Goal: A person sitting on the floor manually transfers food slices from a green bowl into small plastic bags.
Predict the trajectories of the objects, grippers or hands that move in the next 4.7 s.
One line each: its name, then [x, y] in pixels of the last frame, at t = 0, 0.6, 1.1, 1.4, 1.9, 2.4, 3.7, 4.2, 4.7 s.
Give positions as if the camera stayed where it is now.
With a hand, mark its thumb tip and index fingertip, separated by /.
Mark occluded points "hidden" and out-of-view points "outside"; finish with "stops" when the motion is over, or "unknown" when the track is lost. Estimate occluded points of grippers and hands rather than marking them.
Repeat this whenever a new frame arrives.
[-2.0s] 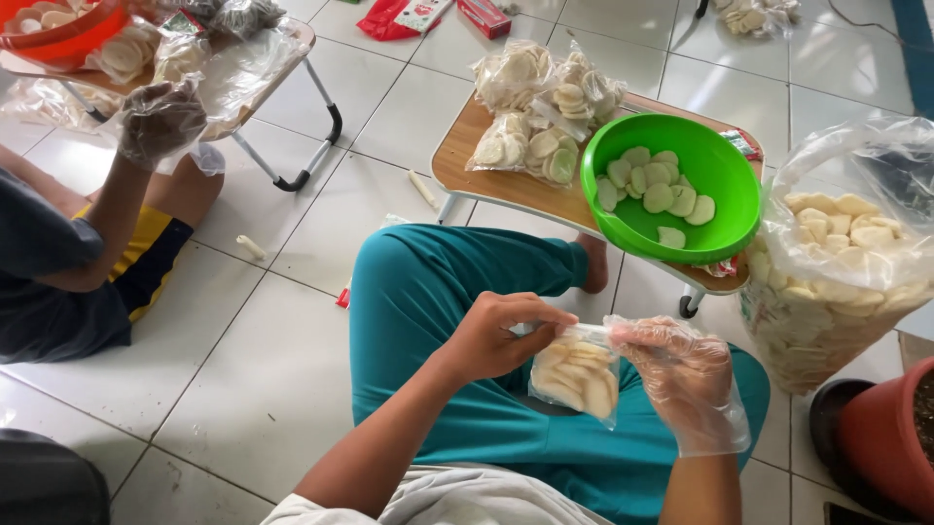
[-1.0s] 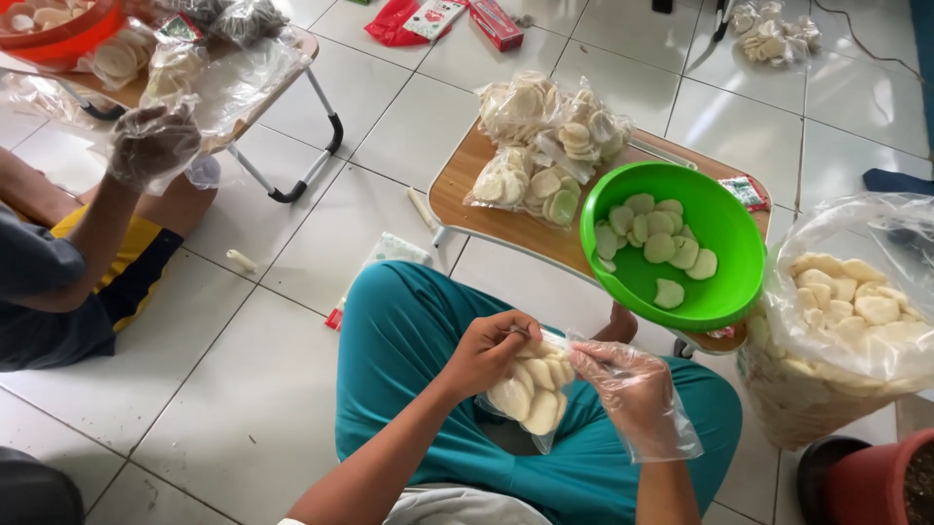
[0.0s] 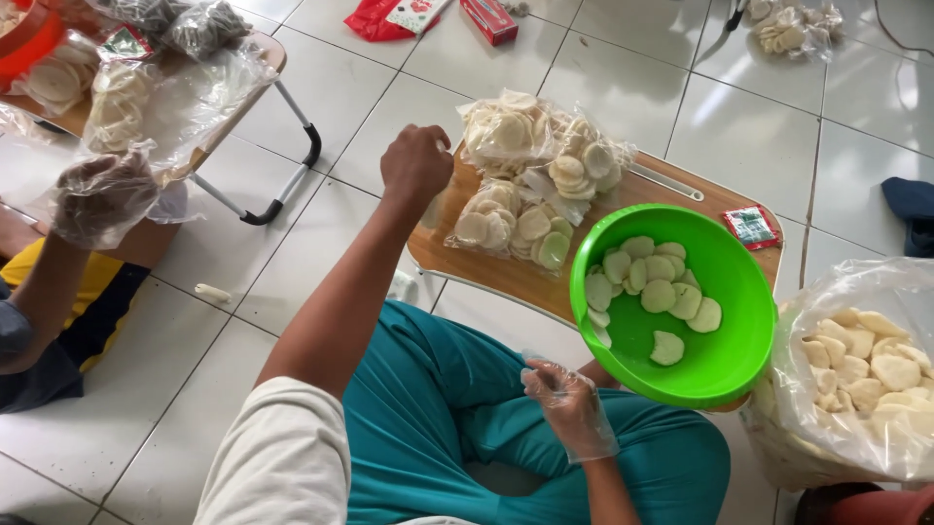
small plastic bag filled with slices: [435, 201] [479, 203] [462, 196] stops
white candle: [406, 225] [406, 225] [406, 225] [406, 225] [405, 214] [374, 217] [389, 238] [387, 239] [393, 272]
left hand: [441, 154]/[444, 152] [485, 177]/[466, 158] [463, 182]/[444, 172] [347, 204]/[346, 203] [408, 232]/[399, 213] [376, 218]/[375, 214] [394, 255]/[396, 244] [398, 261]/[366, 231] [337, 276]/[326, 258]
right hand: [525, 377]/[528, 364] [545, 376]/[547, 366] [547, 372]/[549, 365] [548, 369]/[549, 358] [545, 354]/[548, 346] [537, 352]/[543, 345] [538, 338]/[542, 337] [548, 345]/[550, 348] [545, 350]/[545, 358]

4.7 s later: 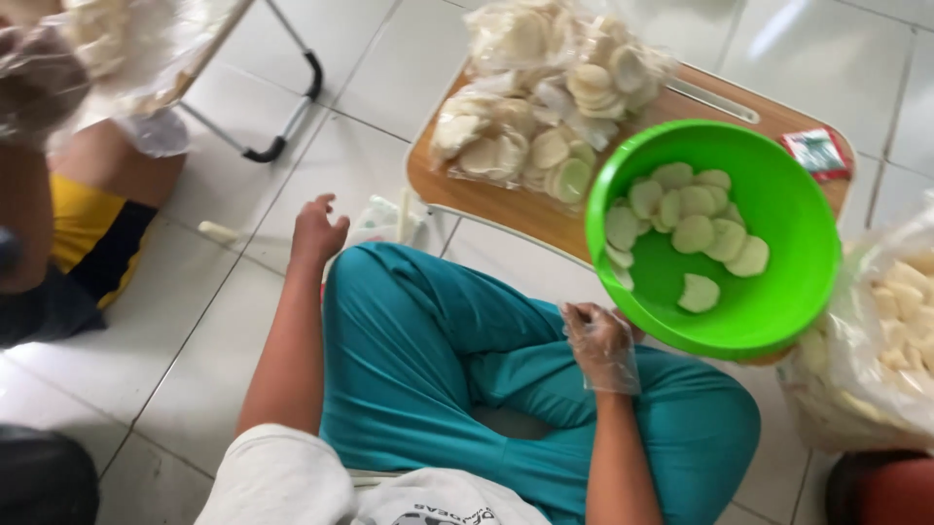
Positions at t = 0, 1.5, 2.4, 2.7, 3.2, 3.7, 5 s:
white candle: [404, 216] [398, 171] [399, 177] [401, 180] [402, 191] stops
left hand: [344, 220]/[331, 200] [405, 184]/[399, 177] [406, 200]/[401, 186] [406, 203]/[401, 185] [333, 255]/[326, 236] [341, 296]/[339, 284] [301, 265]/[300, 251]
right hand: [566, 303]/[566, 311] [559, 301]/[566, 302] [556, 298]/[563, 302] [560, 298]/[567, 303] [557, 319]/[565, 321] [569, 326]/[578, 329] [578, 350]/[582, 350]

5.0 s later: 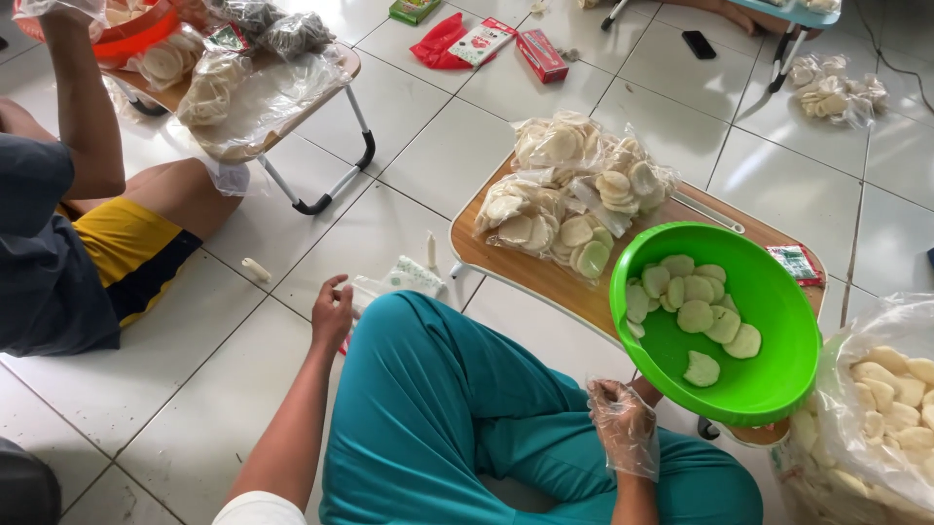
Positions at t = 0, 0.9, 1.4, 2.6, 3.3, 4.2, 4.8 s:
small clear plastic bag: [358, 292] [473, 364] [543, 431] [623, 400] [588, 397] [587, 439] [610, 416]
left hand: [348, 287]/[346, 277] [448, 348]/[468, 248] [516, 410]/[541, 348] [614, 383]/[616, 389] [594, 383]/[577, 385] [577, 435]/[570, 431] [569, 418]/[576, 378]
right hand: [592, 388]/[594, 391] [568, 396]/[563, 391] [630, 433]/[627, 426] [601, 422]/[648, 404] [576, 427]/[612, 399] [614, 433]/[616, 421] [636, 444]/[641, 416]

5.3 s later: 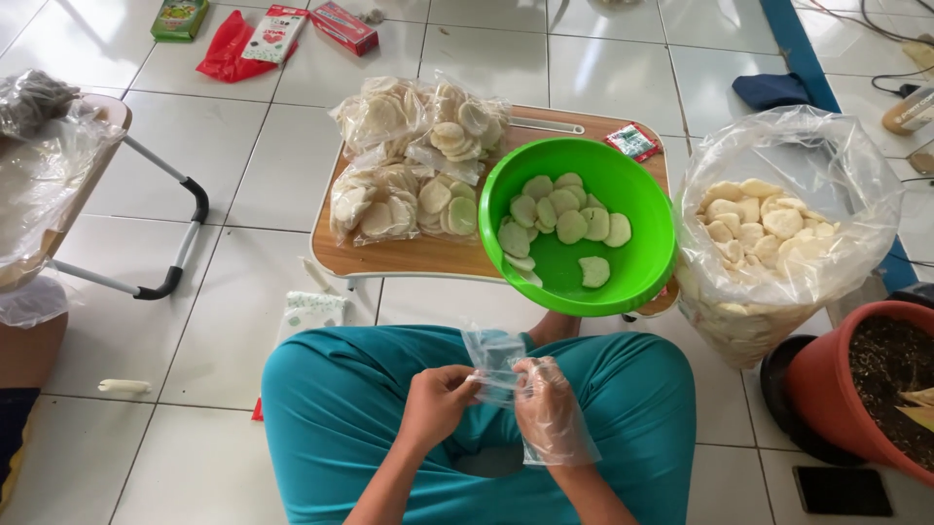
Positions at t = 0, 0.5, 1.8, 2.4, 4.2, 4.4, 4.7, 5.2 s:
small clear plastic bag: [495, 365] [499, 365] [493, 300] [502, 307] [491, 307] [496, 308] stops
left hand: [480, 380]/[482, 378] [485, 369]/[479, 366] [479, 289]/[478, 292] [481, 298]/[479, 292] [470, 303]/[471, 296] [477, 306]/[477, 303] [471, 305]/[471, 306] [467, 300]/[470, 301]
right hand: [522, 380]/[515, 369] [518, 375]/[521, 358] [516, 287]/[526, 278] [541, 288]/[551, 286] [568, 293]/[529, 286] [508, 309]/[520, 300] [511, 373]/[520, 354] [536, 208]/[566, 201]

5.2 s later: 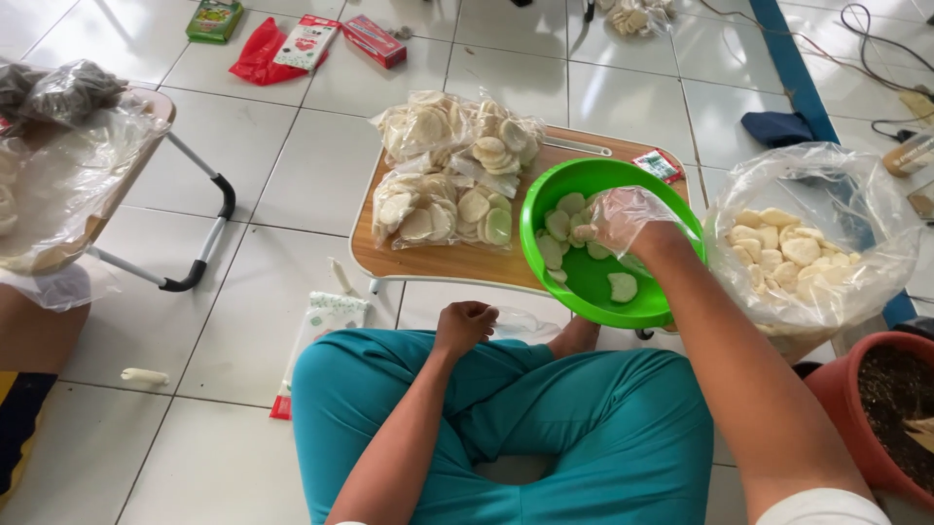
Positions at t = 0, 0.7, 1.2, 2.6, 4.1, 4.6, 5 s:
small clear plastic bag: [522, 324] [514, 325] [511, 315] [513, 345] [500, 379] [522, 353] [533, 352]
round pale food slice: hidden [595, 230] [533, 315] [530, 329] [504, 357] [532, 337] [531, 354]
left hand: [493, 312]/[493, 313] [492, 308]/[493, 319] [489, 305]/[490, 315] [510, 334]/[514, 335] [521, 359]/[531, 344] [520, 335]/[524, 313] [514, 333]/[515, 319]
right hand: [572, 227]/[598, 224] [584, 215]/[599, 219] [557, 311]/[553, 300] [537, 326]/[536, 320] [512, 352]/[537, 368] [554, 337]/[563, 348] [570, 345]/[577, 356]

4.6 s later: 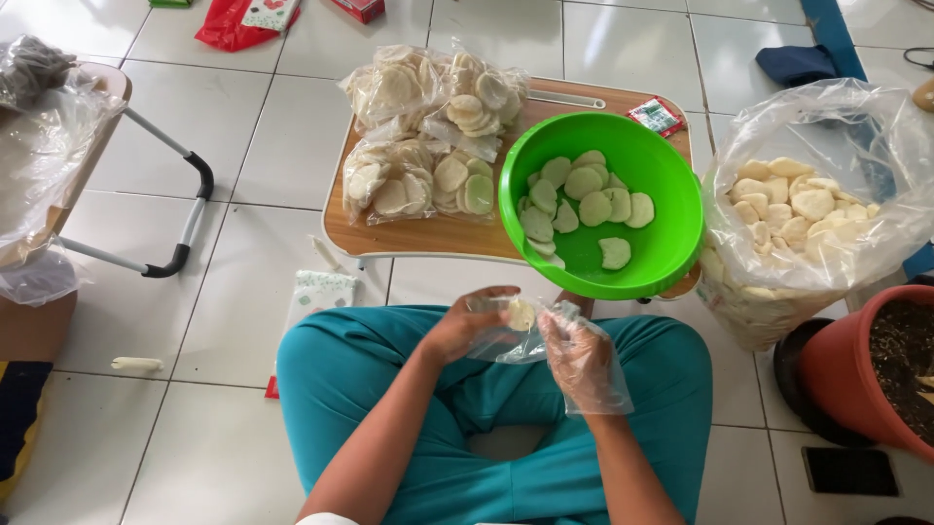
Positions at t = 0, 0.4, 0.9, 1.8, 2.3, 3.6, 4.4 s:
small clear plastic bag: [509, 331] [521, 329] [512, 329] [506, 326] [495, 316] [490, 294] [480, 281]
round pale food slice: [520, 314] [520, 331] [499, 345] [504, 332] hidden hidden [455, 275]
left hand: [507, 312]/[513, 287] [501, 310]/[504, 294] [484, 301]/[499, 292] [491, 327]/[493, 313] [478, 304]/[488, 294] [482, 285]/[487, 279] [496, 289]/[505, 276]
right hand: [541, 314]/[552, 324] [559, 321]/[567, 332] [567, 347]/[565, 341] [523, 384]/[522, 342] [557, 214]/[552, 189] [496, 292]/[500, 291] [497, 303]/[493, 304]

